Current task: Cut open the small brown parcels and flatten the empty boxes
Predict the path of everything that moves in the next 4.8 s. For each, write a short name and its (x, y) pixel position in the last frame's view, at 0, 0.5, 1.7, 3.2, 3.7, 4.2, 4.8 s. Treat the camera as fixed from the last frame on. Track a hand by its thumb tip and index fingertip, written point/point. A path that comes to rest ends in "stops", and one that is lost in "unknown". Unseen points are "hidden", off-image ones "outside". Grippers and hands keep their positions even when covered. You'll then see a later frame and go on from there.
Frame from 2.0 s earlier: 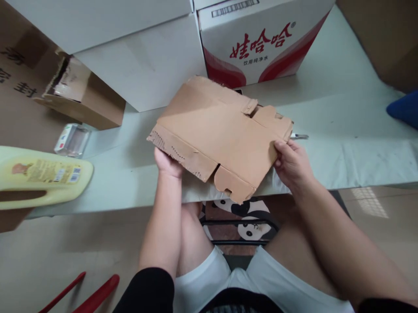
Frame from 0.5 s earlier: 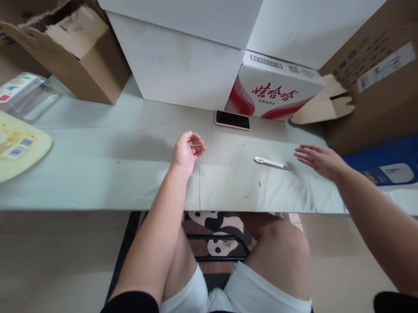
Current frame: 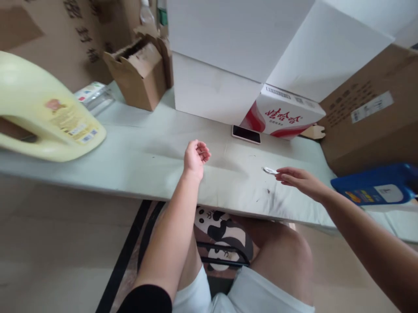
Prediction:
small brown cardboard box: (139, 76) (139, 76) (216, 163) (204, 151) (238, 149) (229, 154) (220, 159)
left hand: (197, 140)/(204, 145) (164, 126)/(171, 130) unknown
right hand: (277, 175)/(275, 173) (205, 127)/(203, 127) (249, 172)/(241, 179) (256, 171)/(247, 159) (271, 168)/(272, 153) (266, 167)/(257, 162) (284, 169)/(278, 166)

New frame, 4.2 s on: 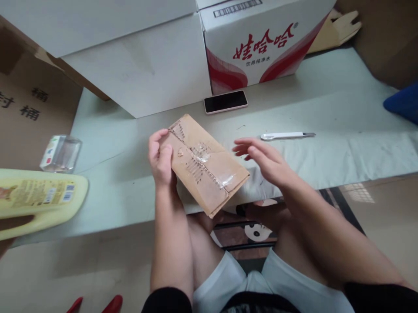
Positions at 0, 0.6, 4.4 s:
small brown cardboard box: (213, 139) (208, 149) (209, 143)
white utility knife: (286, 136) (272, 140) hidden
right hand: (246, 149)/(235, 144) (283, 132)/(277, 129) (239, 163)/(250, 141)

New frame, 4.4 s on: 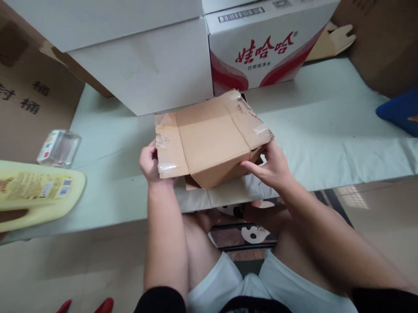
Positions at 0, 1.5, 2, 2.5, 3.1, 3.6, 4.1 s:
small brown cardboard box: (210, 141) (198, 135) (215, 146) outside (326, 41) stops
left hand: (153, 144)/(160, 145) (145, 139)/(162, 143) (139, 139)/(155, 136) (150, 139)/(161, 140) (119, 145)/(130, 146) (101, 163)/(103, 162) (101, 162)/(103, 161)
right hand: (238, 162)/(249, 141) (269, 136)/(265, 134) (276, 152)/(267, 157) (414, 91)/(402, 109) (237, 127)/(238, 128) (108, 122)/(106, 121) unknown

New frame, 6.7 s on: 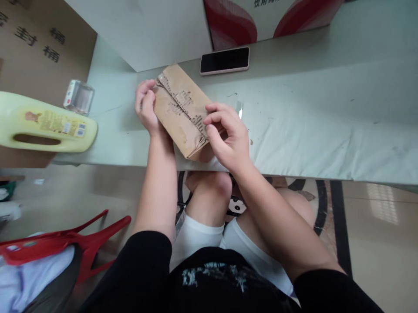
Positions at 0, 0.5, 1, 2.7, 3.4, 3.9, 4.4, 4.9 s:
small brown cardboard box: (185, 113) (184, 115) (187, 116) (146, 102) (194, 108) (184, 123) (186, 122) (205, 137)
white utility knife: (240, 111) (240, 111) (240, 111) (240, 111) hidden hidden (234, 111) (213, 85)
right hand: (209, 126)/(201, 128) (207, 128)/(204, 130) (211, 126)/(206, 124) (187, 127)/(186, 117) (210, 117)/(203, 105) (212, 110)/(208, 108) (229, 113)/(235, 94) (194, 72)/(203, 78)

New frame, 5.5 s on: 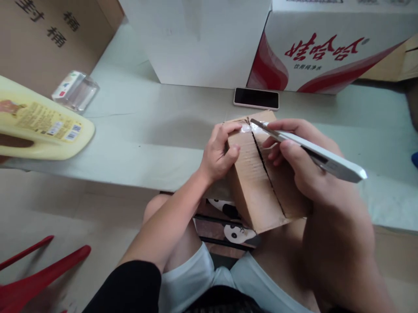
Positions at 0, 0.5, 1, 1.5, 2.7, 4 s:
small brown cardboard box: (265, 172) (263, 171) (263, 172) (264, 173) hidden (246, 133)
white utility knife: (310, 150) (300, 156) (291, 158) (307, 155) (261, 143) hidden
right hand: (277, 141)/(265, 131) (270, 146)/(261, 138) (263, 150)/(259, 143) (271, 141)/(264, 141) (267, 160)/(255, 147) (285, 156)/(272, 140)

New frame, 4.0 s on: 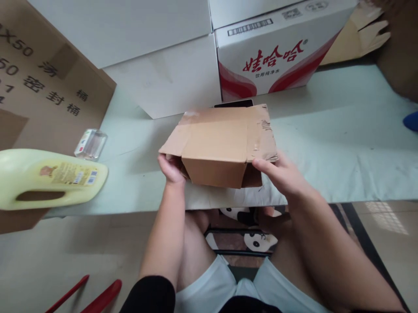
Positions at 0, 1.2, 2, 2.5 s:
small brown cardboard box: (220, 146) (227, 133) (230, 136) (222, 148)
left hand: (155, 147)/(180, 138) (171, 143)/(188, 141) (176, 144)/(194, 145) (178, 142)/(186, 148)
right hand: (251, 159)/(246, 146) (256, 147)/(252, 136) (262, 141)/(257, 137) (266, 145)/(259, 148)

